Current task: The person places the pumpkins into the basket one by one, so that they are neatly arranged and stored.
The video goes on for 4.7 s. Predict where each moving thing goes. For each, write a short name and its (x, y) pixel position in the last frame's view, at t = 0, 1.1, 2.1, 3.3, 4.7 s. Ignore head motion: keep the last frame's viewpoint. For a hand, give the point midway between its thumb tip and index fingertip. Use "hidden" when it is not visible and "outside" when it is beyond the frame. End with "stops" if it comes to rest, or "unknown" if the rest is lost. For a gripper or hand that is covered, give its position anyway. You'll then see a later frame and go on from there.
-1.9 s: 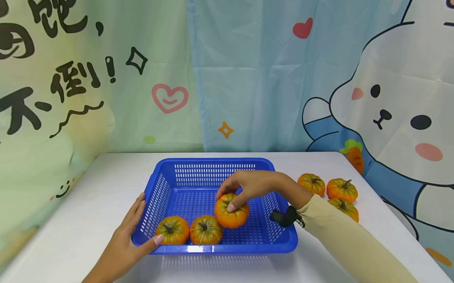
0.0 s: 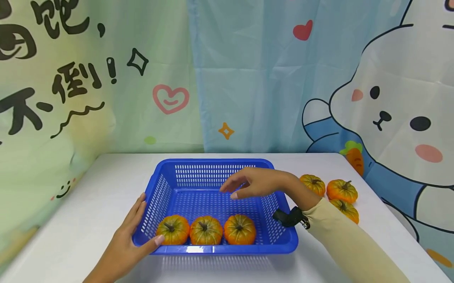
small orange pumpkin: (312, 186) (312, 186) (312, 186) (312, 186) (290, 189)
right hand: (232, 194) (269, 171) (301, 168) (309, 166) (288, 177)

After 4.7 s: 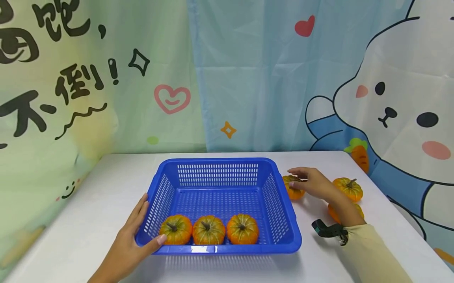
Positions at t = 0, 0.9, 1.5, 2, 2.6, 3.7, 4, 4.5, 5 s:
small orange pumpkin: (293, 188) (291, 189) (294, 179) (293, 164) (279, 154) (237, 155) (224, 164) (206, 181) (194, 186)
right hand: (292, 176) (292, 178) (297, 169) (298, 154) (285, 144) (243, 145) (227, 155) (207, 173) (194, 178)

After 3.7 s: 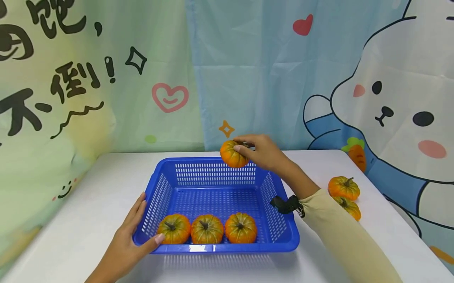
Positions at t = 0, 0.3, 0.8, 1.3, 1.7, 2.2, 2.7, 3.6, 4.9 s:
small orange pumpkin: (235, 154) (222, 163) (203, 181) (191, 185) (184, 193) (177, 201) stops
right hand: (240, 144) (224, 154) (204, 172) (192, 177) (184, 184) (179, 191) (183, 195) (182, 173) (221, 170)

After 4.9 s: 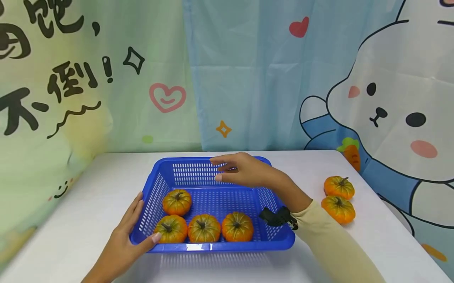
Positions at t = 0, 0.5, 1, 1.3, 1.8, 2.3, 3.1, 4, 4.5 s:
right hand: (219, 170) (238, 174) (256, 178) (266, 181) (286, 186) (309, 186) (340, 189) (341, 194) (335, 197)

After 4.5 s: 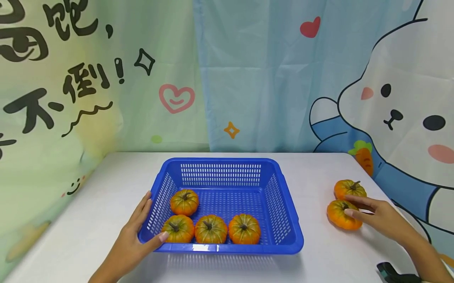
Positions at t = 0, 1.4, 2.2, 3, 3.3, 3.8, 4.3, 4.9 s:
small orange pumpkin: (344, 215) (338, 214) (328, 205) (316, 195) (314, 191) (309, 186) (298, 182) (284, 182)
right hand: (347, 202) (340, 202) (331, 194) (321, 183) (320, 179) (314, 174) (304, 172) (290, 170)

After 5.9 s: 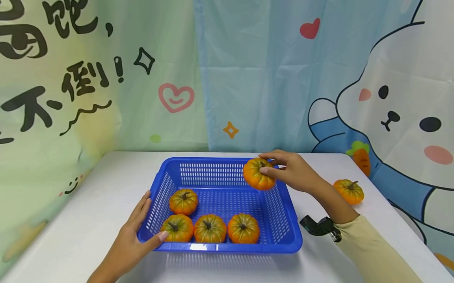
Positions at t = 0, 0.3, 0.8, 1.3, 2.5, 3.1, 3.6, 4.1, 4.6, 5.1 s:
small orange pumpkin: (260, 174) (257, 172) (248, 170) (235, 173) (208, 189) (209, 197) (211, 202) stops
right hand: (265, 163) (261, 162) (252, 161) (239, 164) (210, 180) (211, 187) (215, 194) (215, 191) (220, 177) (229, 171)

